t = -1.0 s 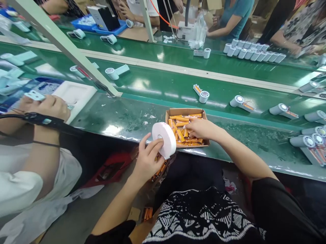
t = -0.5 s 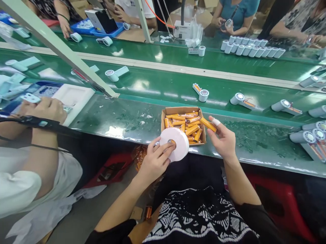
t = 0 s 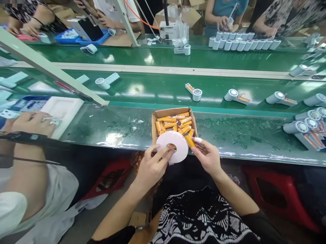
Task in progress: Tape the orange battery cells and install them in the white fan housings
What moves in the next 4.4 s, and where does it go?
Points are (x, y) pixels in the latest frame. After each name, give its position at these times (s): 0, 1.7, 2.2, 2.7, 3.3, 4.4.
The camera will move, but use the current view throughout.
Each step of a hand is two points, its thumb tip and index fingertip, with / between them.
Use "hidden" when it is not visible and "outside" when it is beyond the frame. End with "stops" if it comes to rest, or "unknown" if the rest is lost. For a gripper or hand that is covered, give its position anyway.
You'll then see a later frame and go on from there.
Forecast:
white tape roll: (172, 147) (127, 127) (134, 123) (134, 123) (134, 123) (130, 131)
orange battery cell: (190, 142) (239, 112) (235, 107) (232, 103) (188, 89) (205, 93)
white fan housing: (106, 81) (106, 81) (119, 75) (164, 85) (182, 92) (200, 91)
left hand: (166, 155)/(173, 150) (138, 138)/(134, 130) (126, 86)/(122, 81) (158, 89)/(159, 90) (180, 93)/(180, 94) (129, 143)/(130, 133)
right hand: (191, 147)/(190, 136) (231, 114)/(250, 104) unknown

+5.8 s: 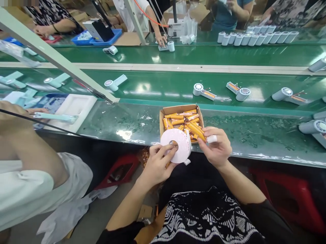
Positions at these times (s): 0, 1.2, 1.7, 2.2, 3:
white tape roll: (175, 145) (145, 130) (137, 115) stops
orange battery cell: (196, 131) (260, 103) (241, 95) (222, 87) (192, 92)
white fan housing: (115, 83) (115, 83) (127, 79) (178, 88) (187, 91)
left hand: (174, 158)/(178, 149) (158, 142)/(153, 134) (129, 85)/(126, 82) (170, 91)/(173, 93) (186, 88)/(187, 88)
right hand: (199, 140)/(205, 143) (258, 100)/(274, 94) unknown

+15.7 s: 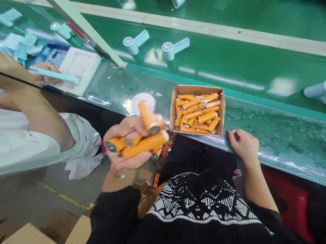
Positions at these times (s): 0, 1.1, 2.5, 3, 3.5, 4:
white tape roll: (143, 104) (143, 104) (144, 104) (145, 103) (153, 115) (154, 134)
orange battery cell: hidden hidden (243, 125) (243, 133) (197, 155) (210, 150)
handful of orange battery cells: (140, 136) (189, 107) hidden hidden hidden hidden
left hand: (152, 148)/(137, 135) (186, 124)/(194, 106) (141, 119)/(141, 107) (146, 115)/(146, 107) (154, 129)/(157, 121) (153, 146)/(157, 139)
right hand: (230, 131)/(234, 139) (232, 130)/(234, 130) (246, 135)/(248, 126) (235, 142)/(236, 124) (186, 169)/(184, 164) (200, 163)/(196, 150)

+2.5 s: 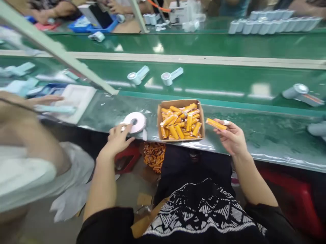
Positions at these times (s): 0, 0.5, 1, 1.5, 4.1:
white tape roll: (134, 122) (135, 121) (140, 128) (143, 145) hidden
orange battery cell: (216, 125) (214, 131) (181, 154) (192, 148) (305, 154)
white fan housing: (171, 76) (171, 76) (171, 76) (171, 76) (216, 87)
left hand: (133, 136)/(132, 126) (137, 132)/(137, 124) (143, 141)/(144, 133) (145, 158)/(147, 150) (206, 87)/(200, 85)
right hand: (219, 132)/(221, 125) (210, 138)/(210, 125) (171, 169)/(171, 167) (183, 163)/(181, 152) (277, 145)/(282, 136)

